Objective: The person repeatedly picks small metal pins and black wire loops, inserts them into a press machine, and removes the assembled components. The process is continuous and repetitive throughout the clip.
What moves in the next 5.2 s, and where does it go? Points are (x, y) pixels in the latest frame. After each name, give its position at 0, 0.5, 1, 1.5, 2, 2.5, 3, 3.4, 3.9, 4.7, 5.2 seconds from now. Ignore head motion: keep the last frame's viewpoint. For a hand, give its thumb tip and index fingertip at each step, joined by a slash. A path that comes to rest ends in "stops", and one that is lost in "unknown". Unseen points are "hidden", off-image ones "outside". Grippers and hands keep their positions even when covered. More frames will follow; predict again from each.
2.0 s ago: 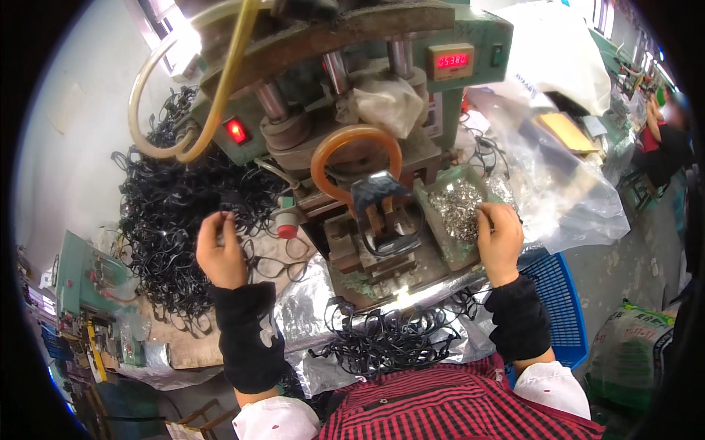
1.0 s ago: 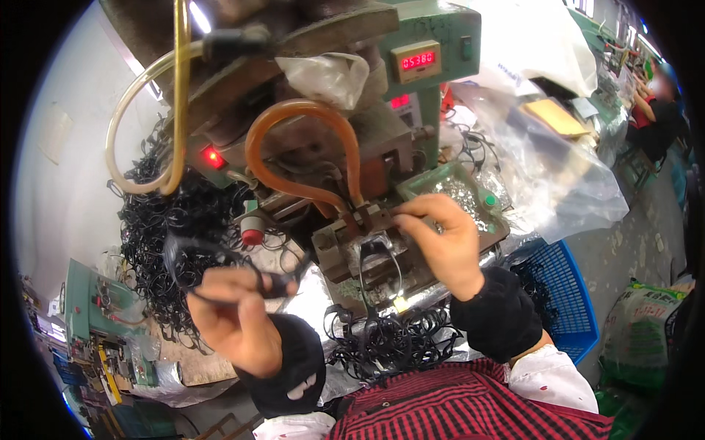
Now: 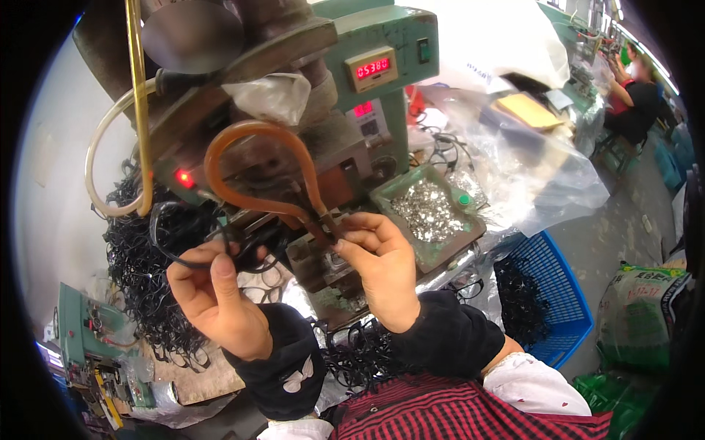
black plastic eyeglass frame: (215, 236) (321, 232) (326, 227) (338, 224) (338, 224) (338, 224) (340, 275) hidden hidden hidden hidden
black plastic eyeglass frame: (262, 293) (262, 293) (262, 293) (262, 293) (262, 293) (242, 299) (260, 302) (314, 238) (325, 223) (330, 232) (330, 232)
left hand: (219, 260)/(210, 257) (338, 268)/(319, 257) (338, 265)/(321, 252) (176, 361)/(158, 363) (455, 297)/(457, 285) (204, 299)/(209, 295) (249, 291)/(253, 294) (322, 278)/(303, 272) (344, 265)/(329, 257) (273, 285)/(257, 279) (205, 277)/(200, 254)
right hand: (342, 246)/(348, 221) (429, 215)/(435, 210) (437, 195)/(437, 194) (437, 209)/(438, 205) (425, 216)/(426, 211) (428, 228)/(426, 219) (344, 248)/(345, 215) (415, 221)/(416, 205) (423, 198)/(426, 196) (467, 226)/(466, 217) (363, 230)/(361, 206)

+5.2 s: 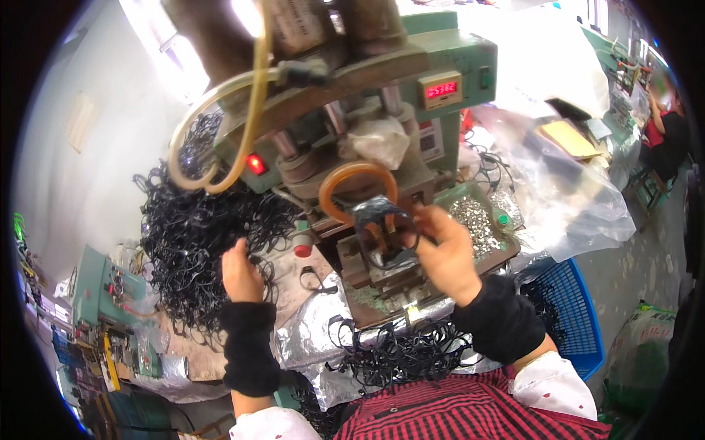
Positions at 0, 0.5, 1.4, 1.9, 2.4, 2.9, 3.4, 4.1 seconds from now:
black plastic eyeglass frame: (386, 231) (386, 268) hidden hidden hidden hidden hidden hidden
black plastic eyeglass frame: (251, 240) (274, 238) (389, 226) (391, 232) (391, 232) (391, 232) hidden hidden
black plastic eyeglass frame: hidden hidden hidden (311, 296) (310, 284) (291, 273) (350, 250) (394, 232)
left hand: (245, 261)/(243, 239) (268, 259)/(259, 255) (395, 263)/(381, 251) (321, 362)/(324, 354) (310, 277)/(308, 282) (285, 280)/(280, 279) (353, 278)/(336, 269) (378, 292)/(365, 279)
right hand: (411, 235)/(412, 213) (394, 250)/(397, 216) (452, 212)/(454, 211) (488, 217)/(486, 212) (499, 244)/(496, 235) (406, 240)/(410, 214) (447, 243)/(444, 224) (458, 220)/(462, 210)

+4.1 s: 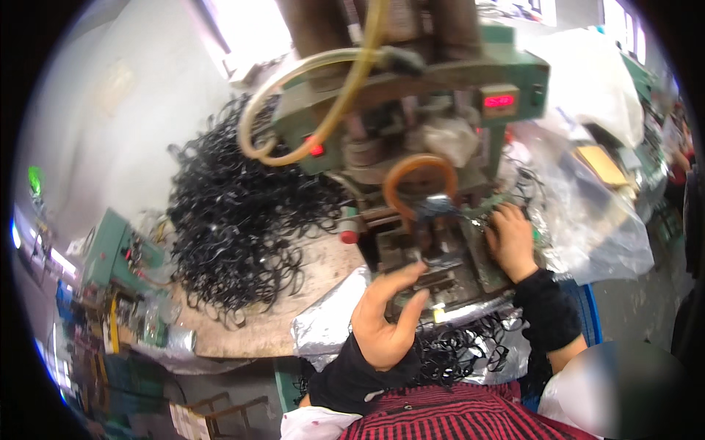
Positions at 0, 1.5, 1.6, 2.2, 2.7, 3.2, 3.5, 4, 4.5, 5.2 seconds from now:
black plastic eyeglass frame: (438, 231) (419, 242) (426, 278) hidden hidden hidden hidden hidden hidden hidden
black plastic eyeglass frame: hidden hidden (278, 193) (305, 276) (432, 219) (446, 227) (446, 227) (446, 227) (446, 227) hidden
black plastic eyeglass frame: hidden hidden hidden hidden hidden hidden hidden (305, 255) (306, 236) (439, 223)
left hand: (414, 288)/(404, 273) (284, 202)/(282, 203) (266, 190)/(267, 192) (303, 280)/(298, 279) (434, 256)/(427, 252) (329, 410)/(300, 395) (261, 399)/(247, 399) (311, 258)/(303, 258) (302, 250)/(303, 242) (437, 260)/(428, 250)
right hand: (491, 230)/(497, 221) (440, 247)/(448, 216) (437, 253)/(446, 217) (519, 272)/(525, 257) (503, 229)/(505, 226) (511, 234)/(512, 228) (505, 234)/(504, 226) (522, 263)/(522, 254) (443, 244)/(451, 217) (504, 231)/(510, 226)

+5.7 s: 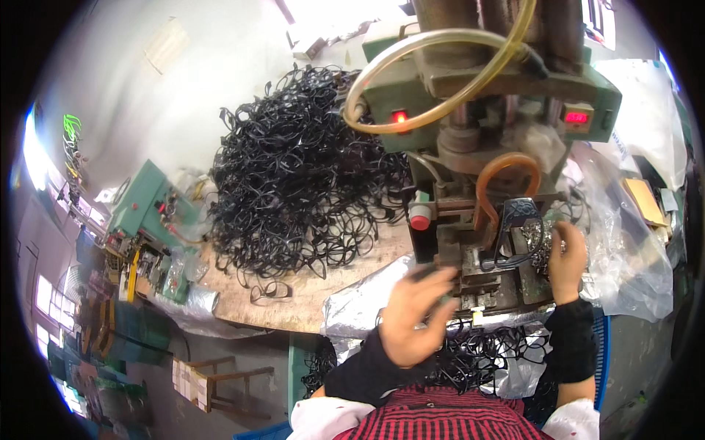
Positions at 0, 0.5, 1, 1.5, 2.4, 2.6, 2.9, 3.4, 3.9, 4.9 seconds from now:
black plastic eyeglass frame: (514, 233) (514, 233) (514, 233) (487, 258) hidden hidden hidden hidden hidden hidden
black plastic eyeglass frame: hidden (320, 224) (350, 204) (369, 190) (496, 232) (512, 232) (512, 232) (512, 232) (512, 232) hidden
black plastic eyeglass frame: hidden hidden hidden hidden hidden hidden hidden hidden (358, 175) (482, 222)
left hand: (448, 296)/(447, 285) (327, 243)/(328, 234) (363, 202)/(360, 198) (386, 214)/(381, 202) (488, 274)/(483, 260) outside/(232, 433) (614, 337)/(635, 280) (221, 212)/(222, 183) (373, 189)/(364, 191) (491, 260)/(484, 247)
right hand: (558, 233)/(560, 226) (548, 236)/(547, 232) (516, 249)/(520, 231) (491, 245)/(501, 213) (547, 239)/(549, 237) (557, 252)/(557, 252) (547, 248)/(549, 245) (545, 266)/(546, 255) (501, 245)/(511, 220) (539, 234)/(542, 233)

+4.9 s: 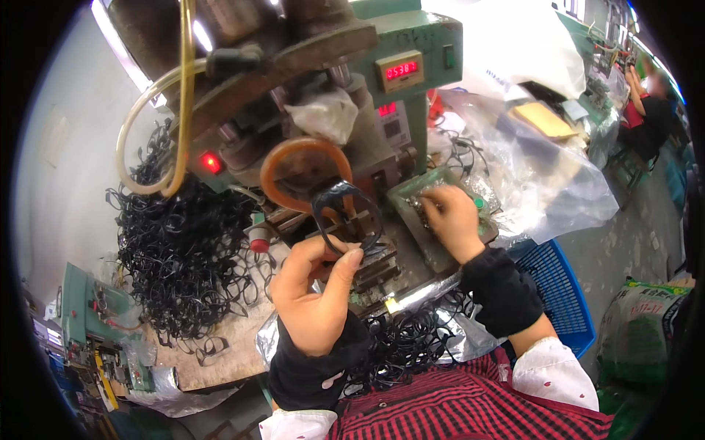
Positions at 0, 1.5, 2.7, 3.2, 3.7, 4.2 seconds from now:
black plastic eyeglass frame: hidden (260, 269) (333, 230) (348, 225) stops
black plastic eyeglass frame: hidden hidden hidden (229, 273) (239, 254) (243, 271)
left hand: (353, 259)/(340, 249) (259, 271)/(263, 270) (358, 268)/(343, 260) (250, 290)/(246, 289) (252, 268)/(248, 265) (246, 285)/(236, 280)
right hand: (425, 201)/(427, 199) (374, 234)/(375, 209) (422, 219)/(419, 209) (433, 200)/(430, 191) (462, 238)/(458, 228) (372, 234)/(376, 202)

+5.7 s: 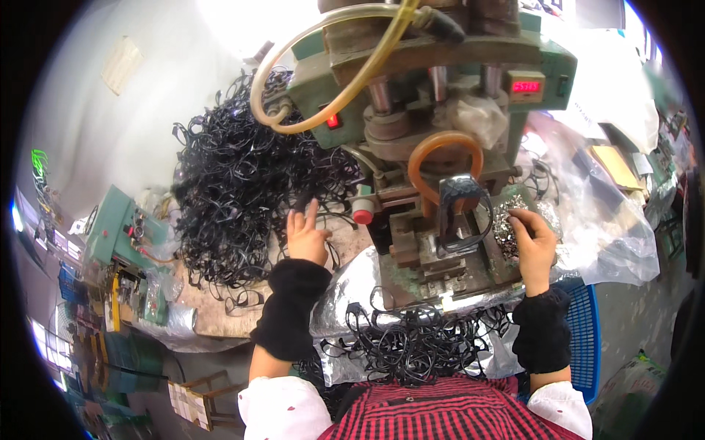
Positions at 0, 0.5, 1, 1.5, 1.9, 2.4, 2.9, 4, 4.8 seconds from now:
black plastic eyeglass frame: hidden (306, 228) (323, 238) (362, 235) (460, 209) (485, 214) (485, 214) hidden hidden
black plastic eyeglass frame: hidden hidden hidden hidden hidden hidden hidden (325, 229) (449, 211)
left hand: (321, 238)/(327, 236) (318, 231)/(311, 222) (326, 248)/(325, 240) (377, 249)/(364, 237) (452, 248)/(440, 237) (308, 271)/(294, 261) (281, 273)/(273, 267) (317, 252)/(308, 239) (441, 249)/(428, 239)
right hand: (517, 222)/(515, 214) (534, 258)/(536, 246) (461, 229)/(472, 202) (475, 248)/(481, 215) (517, 224)/(524, 219) (521, 220)/(521, 215) (534, 233)/(535, 227) (456, 253)/(465, 208) (514, 227)/(519, 227)

